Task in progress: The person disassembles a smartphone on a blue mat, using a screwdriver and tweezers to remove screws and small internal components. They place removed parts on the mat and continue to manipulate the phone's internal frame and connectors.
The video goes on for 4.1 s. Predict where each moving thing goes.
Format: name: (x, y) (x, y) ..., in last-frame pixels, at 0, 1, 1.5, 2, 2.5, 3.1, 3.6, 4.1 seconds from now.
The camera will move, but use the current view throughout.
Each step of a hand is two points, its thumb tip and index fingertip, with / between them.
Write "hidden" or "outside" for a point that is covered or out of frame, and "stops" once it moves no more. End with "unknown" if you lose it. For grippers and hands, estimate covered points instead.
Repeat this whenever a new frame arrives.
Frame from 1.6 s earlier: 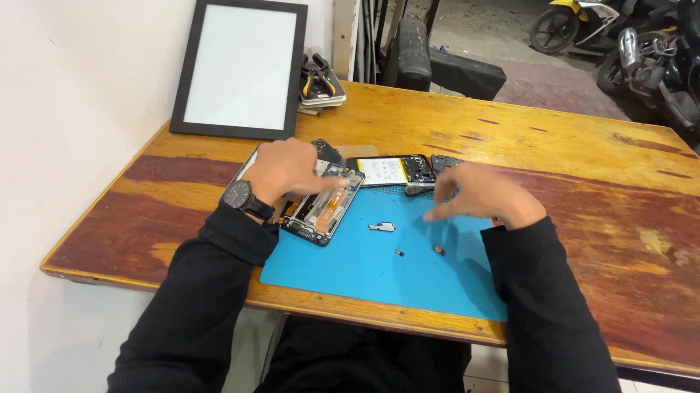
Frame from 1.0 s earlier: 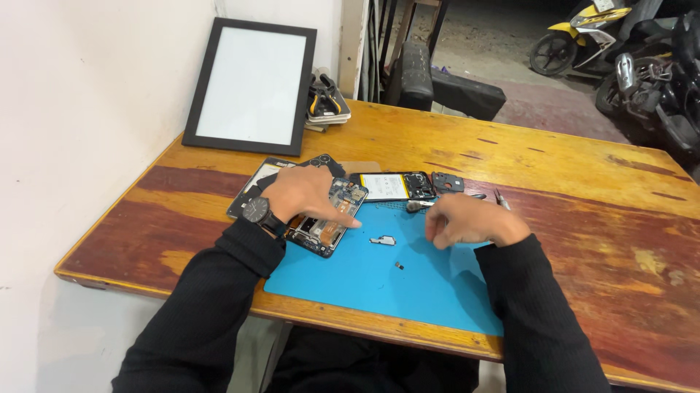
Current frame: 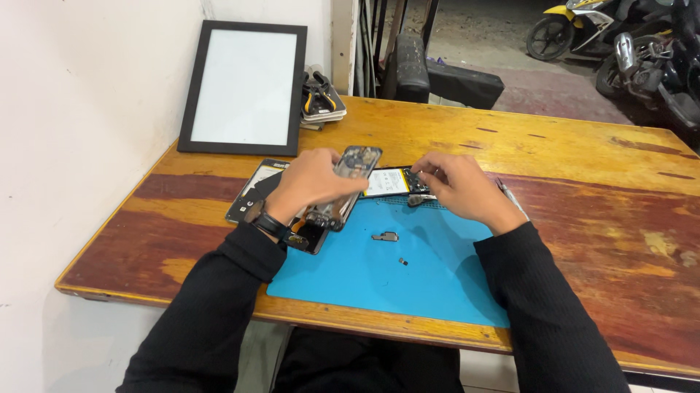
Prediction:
opened smartphone frame with circuit board: (345, 188) (380, 195) (387, 199) (387, 200) (394, 200) stops
small camera module: (416, 174) (394, 156) hidden hidden hidden hidden hidden hidden
left hand: (363, 187)/(336, 174) (398, 185)/(391, 161) (408, 192)/(398, 168) (404, 187)/(398, 167) (391, 175)/(396, 171) (387, 165)/(390, 158) (387, 164)/(393, 163) (389, 166)/(386, 173)
right hand: (421, 177)/(417, 169) (405, 167)/(404, 155) (398, 166)/(398, 157) (399, 166)/(399, 160) (402, 168)/(405, 152) stops

